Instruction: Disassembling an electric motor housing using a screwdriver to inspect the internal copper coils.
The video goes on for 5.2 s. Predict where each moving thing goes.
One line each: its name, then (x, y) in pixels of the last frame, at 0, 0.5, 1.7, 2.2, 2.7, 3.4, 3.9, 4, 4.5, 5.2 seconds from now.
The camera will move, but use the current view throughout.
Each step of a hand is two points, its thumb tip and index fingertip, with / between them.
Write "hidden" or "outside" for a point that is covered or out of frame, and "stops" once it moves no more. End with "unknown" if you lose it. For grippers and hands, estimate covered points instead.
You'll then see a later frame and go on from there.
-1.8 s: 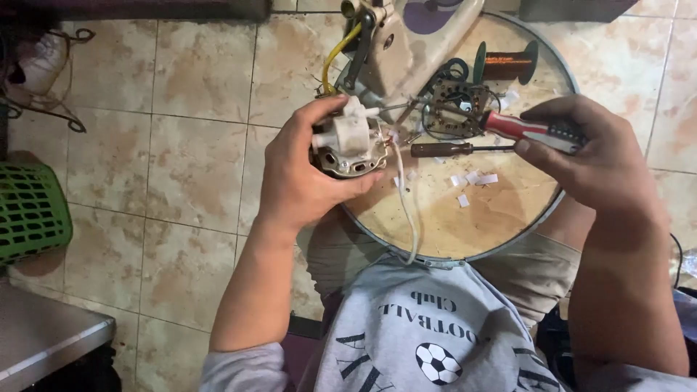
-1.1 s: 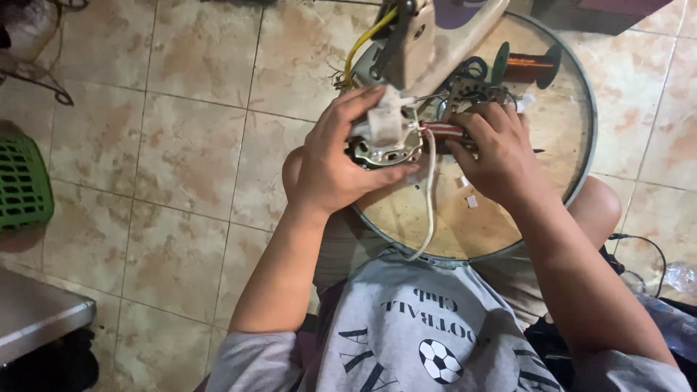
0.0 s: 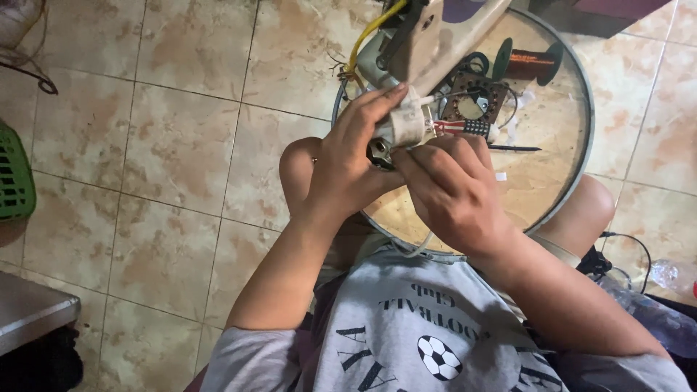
electric fan motor with white gearbox: (399, 131) (395, 133) (425, 140) (447, 144) (390, 130) (377, 120) (392, 126) (387, 127) (383, 125) (391, 115)
screwdriver with American flag handle: (449, 127) (449, 127) (449, 127) (449, 127) (449, 127) (443, 119) (438, 125) (440, 123) (498, 144) (482, 159)
left hand: (408, 174)/(402, 93) (430, 158)/(405, 88) (405, 213)/(353, 111) (412, 164)/(406, 119) (380, 140)/(364, 87) (398, 147)/(356, 96) (408, 160)/(368, 96) (405, 155)/(366, 97) (400, 155)/(364, 94) (400, 143)/(362, 82)
right hand: (406, 164)/(393, 149) (428, 153)/(422, 141) (419, 175)/(442, 92) (439, 170)/(486, 111) (395, 161)/(426, 108) (465, 142)/(473, 121) (438, 139)/(443, 115) (444, 139)/(447, 115) (497, 163)/(506, 137) (471, 178)/(479, 150)

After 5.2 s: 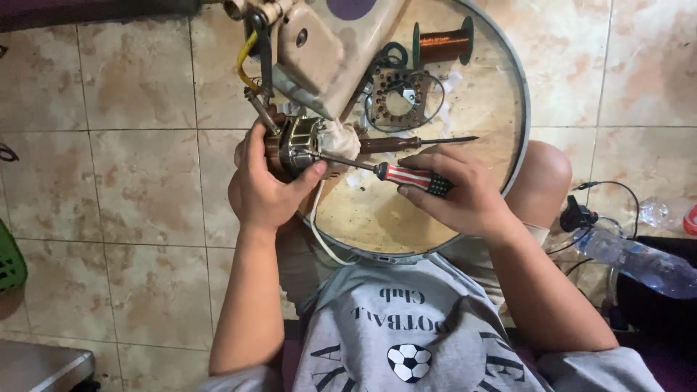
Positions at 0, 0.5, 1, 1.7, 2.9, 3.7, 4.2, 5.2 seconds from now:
electric fan motor with white gearbox: (310, 145) (306, 149) (302, 155) (299, 153) (299, 157) (301, 154) (297, 152) (294, 155)
screwdriver with American flag handle: (403, 175) (412, 175) (420, 174) (416, 171) (406, 166) (411, 172) (409, 170) (397, 172)
left hand: (326, 171)/(271, 118) (315, 171)/(268, 124) (313, 174)/(267, 127) (311, 174)/(262, 128) (311, 175)/(254, 135) (309, 175)/(257, 135) (308, 176)/(250, 131) (301, 174)/(249, 136)
right hand: (404, 191)/(402, 163) (418, 189)/(415, 162) (428, 188)/(422, 162) (427, 172)/(421, 154) (416, 172)/(421, 166) (413, 181)/(408, 165) (410, 180)/(412, 163) (405, 178)/(399, 167)

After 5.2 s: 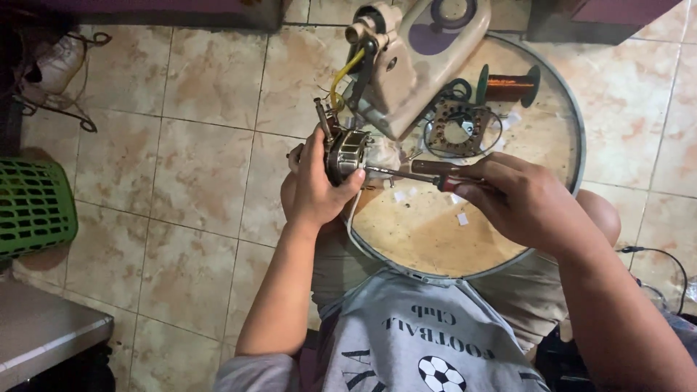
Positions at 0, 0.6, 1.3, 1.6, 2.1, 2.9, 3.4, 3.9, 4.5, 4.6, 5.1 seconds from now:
right hand: (465, 190)/(460, 180) (455, 211)/(467, 182) (460, 188)/(463, 181) (458, 188)/(470, 175) (460, 191)/(463, 177) (463, 188)/(478, 174) (456, 185)/(472, 175) (463, 184)/(457, 174) (454, 184)/(457, 180) (459, 197)/(454, 166) (455, 197)/(468, 169)

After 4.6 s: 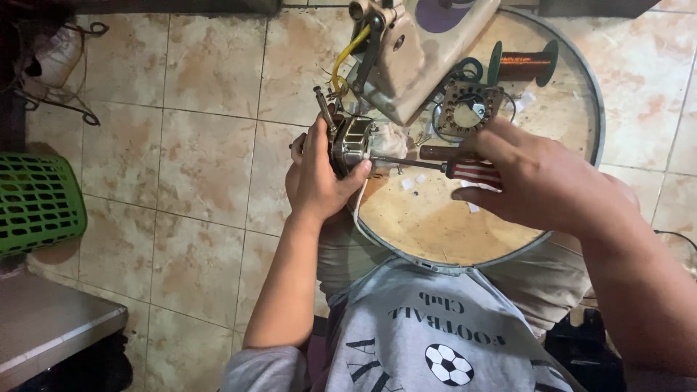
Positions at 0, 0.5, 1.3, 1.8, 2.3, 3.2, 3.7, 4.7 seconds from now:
right hand: (472, 187)/(467, 154) (467, 187)/(481, 157) (454, 183)/(461, 181) (463, 179)/(461, 169) (468, 193)/(473, 184) (478, 191)/(467, 168) (477, 198)/(469, 176) (477, 187)/(473, 169)

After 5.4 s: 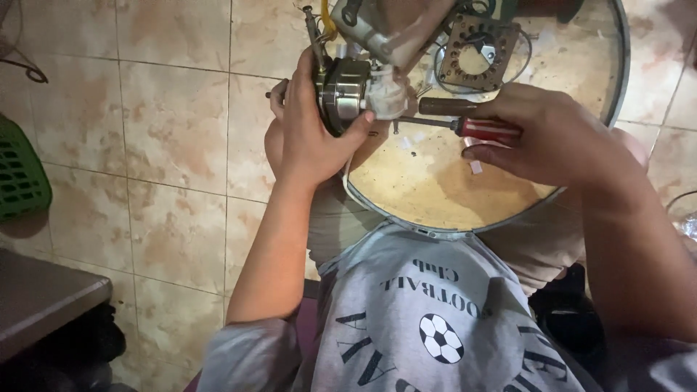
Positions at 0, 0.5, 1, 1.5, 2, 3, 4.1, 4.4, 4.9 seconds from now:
screwdriver with American flag handle: (479, 128) (489, 125) (487, 128) (486, 127) (483, 128) (486, 117) (485, 112) (480, 122) (481, 118)
right hand: (480, 153)/(470, 121) (502, 144)/(497, 117) (498, 138)/(491, 119) (485, 145)/(479, 121) (493, 144)/(501, 112) (502, 134)/(495, 101) (491, 125)/(496, 97) (494, 142)/(491, 95) (496, 129)/(505, 100)

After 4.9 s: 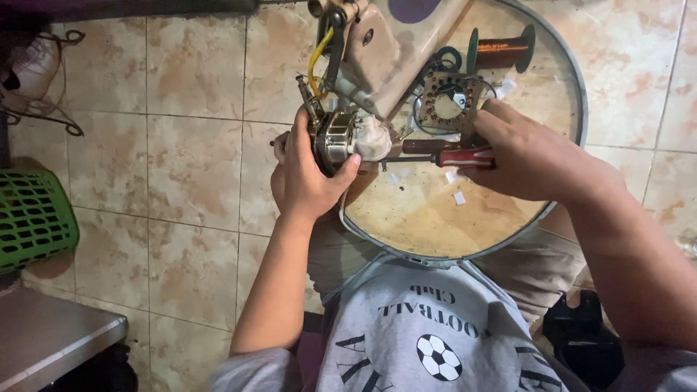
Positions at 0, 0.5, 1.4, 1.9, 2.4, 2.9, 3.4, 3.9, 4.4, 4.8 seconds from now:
right hand: (472, 167)/(476, 142) (471, 172)/(472, 143) (468, 173)/(478, 156) (474, 169)/(466, 155) (478, 170)/(477, 143) (472, 195)/(475, 151) (478, 150)/(480, 145) (469, 169)/(478, 152) (475, 168)/(474, 148) (472, 175)/(478, 157)

